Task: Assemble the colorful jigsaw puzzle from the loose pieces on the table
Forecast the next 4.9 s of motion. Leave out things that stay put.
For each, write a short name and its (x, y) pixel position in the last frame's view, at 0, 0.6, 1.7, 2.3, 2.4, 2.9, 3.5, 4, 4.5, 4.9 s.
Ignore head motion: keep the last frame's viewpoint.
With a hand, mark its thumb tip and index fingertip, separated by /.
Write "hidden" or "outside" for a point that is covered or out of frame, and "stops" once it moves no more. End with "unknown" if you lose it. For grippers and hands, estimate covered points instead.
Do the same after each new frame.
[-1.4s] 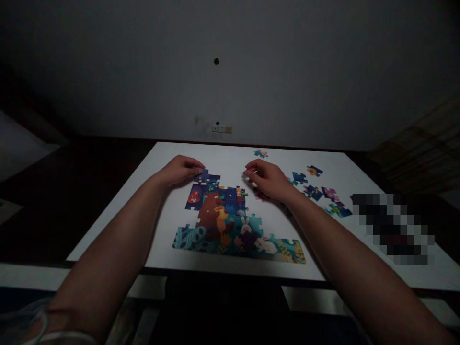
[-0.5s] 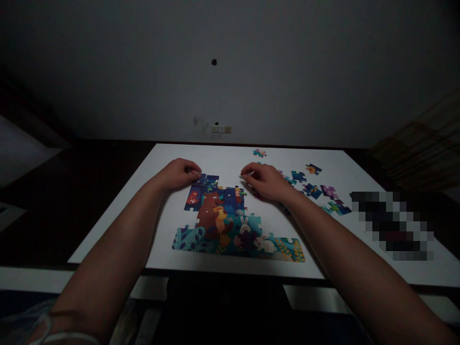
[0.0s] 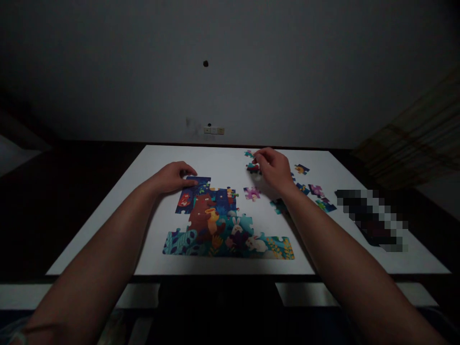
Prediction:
red and teal puzzle piece: (253, 168) (253, 168) (253, 167) (249, 169) (245, 174) (236, 186) (235, 187) (235, 189) (241, 191) (243, 204)
left hand: (197, 183)/(196, 178) (198, 182)/(196, 178) (192, 170)/(192, 170) (193, 172)/(193, 173) stops
right hand: (255, 155)/(252, 158) (282, 150)/(279, 148) (257, 167)/(260, 165) (250, 167)/(253, 166) (248, 172)/(248, 170) (239, 184)/(237, 180) (239, 184)/(236, 180) (239, 184)/(237, 181) (239, 183)/(239, 180) (239, 201)/(236, 195)

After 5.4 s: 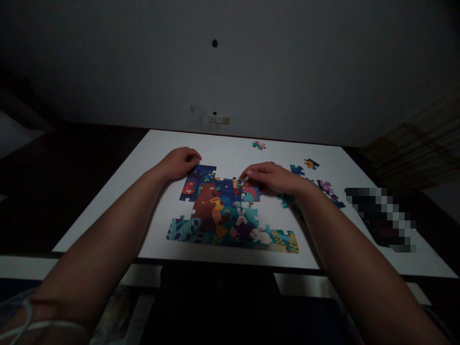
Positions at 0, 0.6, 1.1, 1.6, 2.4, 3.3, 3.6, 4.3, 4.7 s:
red and teal puzzle piece: (251, 194) (251, 193) (250, 193) (247, 181) (246, 177) (245, 177) (244, 177) stops
right hand: (243, 176)/(243, 184) (244, 178)/(244, 183) (256, 195)/(241, 184) (249, 176)/(248, 165) (246, 176)/(244, 166) (247, 181)/(241, 170) (248, 181)/(241, 165) (245, 174)/(241, 170) (243, 175)/(241, 171)

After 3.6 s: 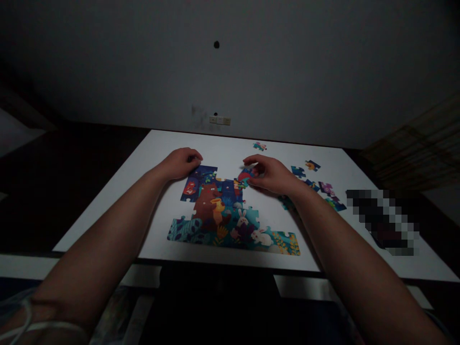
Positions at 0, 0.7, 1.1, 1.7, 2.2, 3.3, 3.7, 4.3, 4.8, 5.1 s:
red and teal puzzle piece: (245, 178) (242, 179) (242, 179) (202, 201) (186, 213) (183, 217) (183, 212) stops
teal and pink puzzle piece: (260, 147) (260, 147) (260, 147) (260, 147) (260, 147) (260, 147) (260, 147) (257, 148) (252, 168) (252, 171)
right hand: (250, 182)/(242, 166) (246, 176)/(242, 171) (244, 176)/(242, 172) (201, 201)/(200, 193) (179, 208)/(171, 209) (176, 262)/(157, 231) (187, 253)/(161, 231) (250, 154)/(252, 145) (256, 171)/(245, 158) (255, 173)/(251, 156)

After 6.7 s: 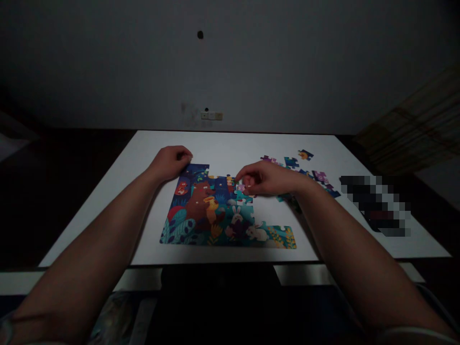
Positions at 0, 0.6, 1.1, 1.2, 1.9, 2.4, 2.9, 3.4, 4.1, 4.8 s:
teal and pink puzzle piece: (244, 190) (255, 188) stops
navy puzzle piece with orange figure: (305, 155) (305, 155) (305, 154) (305, 154) (304, 153) (265, 146) (211, 171) (208, 173) stops
left hand: (190, 159)/(192, 159) (190, 148)/(183, 139) (189, 139)/(181, 132) (188, 138)/(180, 132) (187, 139)/(181, 134) (209, 158)/(209, 144) (209, 167)/(215, 146) (210, 166)/(215, 145) (218, 155)/(216, 143) (211, 187)/(211, 168)
right hand: (244, 194)/(234, 186) (255, 188)/(245, 181) (287, 149)/(283, 153) (299, 149)/(293, 151) (303, 156)/(307, 149) (264, 148)/(268, 139) (215, 166)/(212, 163) (215, 172)/(209, 172) (264, 181)/(253, 175) (262, 239)/(250, 215)

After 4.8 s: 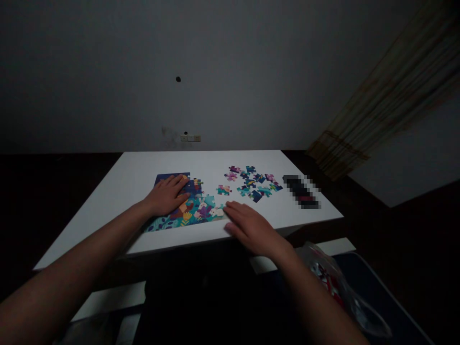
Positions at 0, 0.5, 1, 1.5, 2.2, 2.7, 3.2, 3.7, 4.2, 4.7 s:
blue and teal puzzle piece with yellow marks: (249, 183) (251, 182) (201, 174) (198, 177) (195, 179) (194, 180) (196, 178) stops
left hand: (189, 193)/(189, 179) (191, 179)/(193, 175) (188, 180)/(194, 179) (189, 180)/(195, 178) (187, 180)/(195, 178) (189, 181)/(195, 179) (190, 185)/(197, 184) (192, 184)/(197, 186) (193, 186)/(196, 189) (193, 188)/(197, 190)
right hand: (229, 225)/(219, 209) (256, 188)/(248, 183) (200, 173)/(201, 172) (199, 176)/(197, 175) (199, 179)/(195, 178) (199, 179)/(195, 179) (200, 178)/(197, 178) (204, 177)/(197, 178) (202, 182)/(196, 178) (204, 182)/(197, 178)

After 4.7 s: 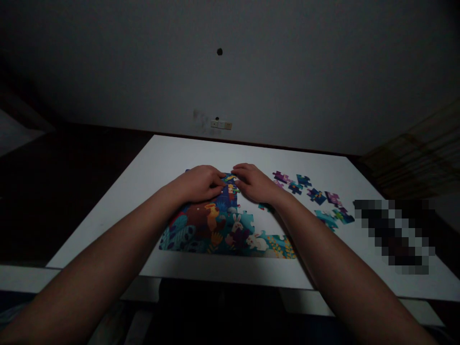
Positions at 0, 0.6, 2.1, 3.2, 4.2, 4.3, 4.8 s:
blue and teal puzzle piece with yellow marks: (230, 178) (231, 179) (229, 178) (240, 184) (239, 187) (239, 188) (249, 172)
left hand: (223, 189)/(226, 193) (224, 186)/(226, 190) (222, 187)/(223, 189) (221, 179)/(224, 172) (234, 159)/(234, 160) (235, 159)/(236, 160) (248, 166)/(249, 163)
right hand: (235, 183)/(227, 176) (231, 186)/(227, 173) (234, 183)/(231, 177) (244, 182)/(241, 181) (244, 185)/(243, 185) (244, 186)/(243, 185) (251, 170)/(251, 169)

